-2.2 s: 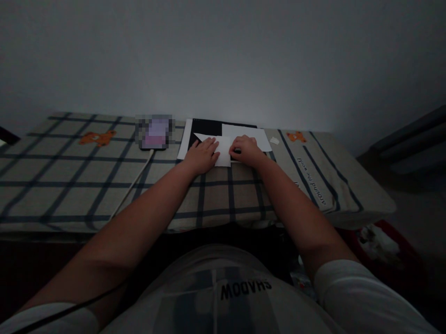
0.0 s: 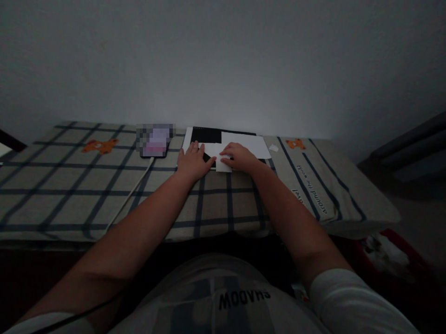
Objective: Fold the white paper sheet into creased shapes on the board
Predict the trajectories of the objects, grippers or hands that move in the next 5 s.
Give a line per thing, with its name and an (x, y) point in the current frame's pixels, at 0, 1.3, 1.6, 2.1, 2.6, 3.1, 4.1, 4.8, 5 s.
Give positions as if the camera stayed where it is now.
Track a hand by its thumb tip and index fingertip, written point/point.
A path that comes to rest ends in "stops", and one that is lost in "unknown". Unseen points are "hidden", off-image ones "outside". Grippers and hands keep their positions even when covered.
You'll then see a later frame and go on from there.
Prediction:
small white paper strip: (222, 161) (221, 160) (221, 160) (218, 160) (219, 160) (219, 159) (216, 152) (223, 159) (223, 160)
left hand: (215, 157)/(205, 144) (209, 155)/(211, 154) (211, 157)/(214, 156) (210, 154)/(212, 152) (210, 156)/(212, 152) (211, 157)/(212, 153) (207, 155)/(210, 156) (218, 160)/(219, 154) (218, 162)/(219, 153)

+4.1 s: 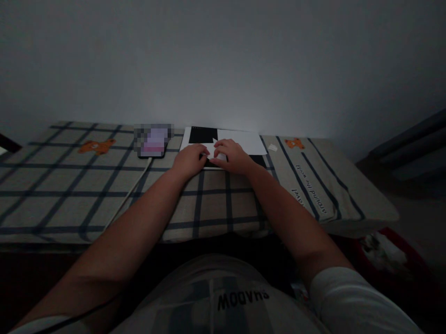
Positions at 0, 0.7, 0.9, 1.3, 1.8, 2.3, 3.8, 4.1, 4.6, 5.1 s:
small white paper strip: (215, 152) (222, 159) stops
left hand: (206, 155)/(209, 156) (217, 160)/(218, 154) (217, 162)/(218, 153) (217, 162)/(219, 153) (218, 156)/(222, 148) stops
right hand: (210, 161)/(214, 159) (224, 151)/(219, 148) (223, 153)/(218, 151) (229, 150)/(218, 148) (232, 149)/(219, 147) (234, 155)/(222, 149) (233, 156)/(225, 153) stops

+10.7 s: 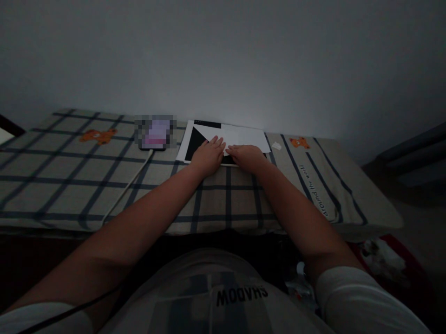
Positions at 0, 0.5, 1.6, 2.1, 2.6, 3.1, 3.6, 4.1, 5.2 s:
small white paper strip: (226, 150) (226, 150) (227, 150) (228, 148) (229, 148) (229, 147) (233, 144) (226, 149) (224, 142)
left hand: (222, 153)/(225, 145) (228, 157)/(225, 145) (229, 159)/(225, 144) (230, 160)/(227, 146) (232, 162)/(227, 146) (231, 162)/(228, 146) (225, 143)/(225, 134) (223, 143)/(224, 145) (225, 149)/(223, 135)
right hand: (232, 155)/(227, 152) (232, 154)/(228, 151) (233, 155)/(227, 153) (232, 154)/(231, 153) (232, 158)/(233, 156) (236, 152)/(233, 152) (247, 128)/(242, 125) (240, 134)/(240, 133) (230, 139)/(231, 142)

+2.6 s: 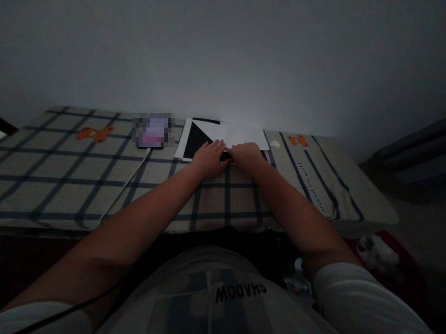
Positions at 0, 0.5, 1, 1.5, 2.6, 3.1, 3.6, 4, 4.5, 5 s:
left hand: (231, 160)/(226, 144) (230, 160)/(227, 144) (224, 141)/(224, 132) (222, 141)/(222, 143) (224, 147)/(222, 133) (225, 146)/(222, 133) (220, 139)/(213, 142) (219, 136)/(214, 137) (218, 141)/(215, 141) (216, 138)/(214, 138)
right hand: (231, 156)/(232, 154) (235, 150)/(232, 150) (246, 126)/(241, 123) (239, 132)/(239, 131) (229, 137)/(230, 141) (229, 138)/(231, 142) (231, 137)/(233, 139) stops

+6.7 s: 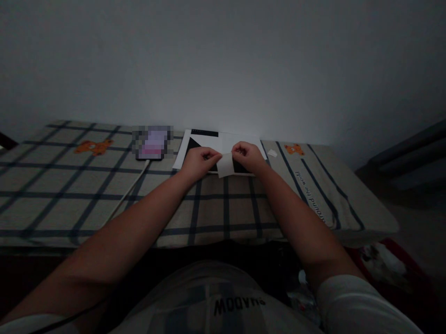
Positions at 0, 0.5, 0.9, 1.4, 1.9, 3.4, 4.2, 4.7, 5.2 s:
small white paper strip: (225, 164) (221, 156) (221, 150) (222, 150) (222, 151) (222, 158) stops
left hand: (221, 156)/(220, 158) (215, 148)/(215, 151) (213, 146)/(213, 146) (214, 148)/(213, 147) (215, 148)/(217, 145) (225, 155)/(219, 159) (223, 152)/(219, 157) stops
right hand: (233, 154)/(234, 155) (226, 157)/(229, 161) (228, 152)/(231, 156) (227, 154)/(230, 160) (227, 154)/(231, 160) (225, 156)/(226, 161) (224, 156)/(226, 161) (225, 155)/(228, 160) (227, 152)/(229, 159)

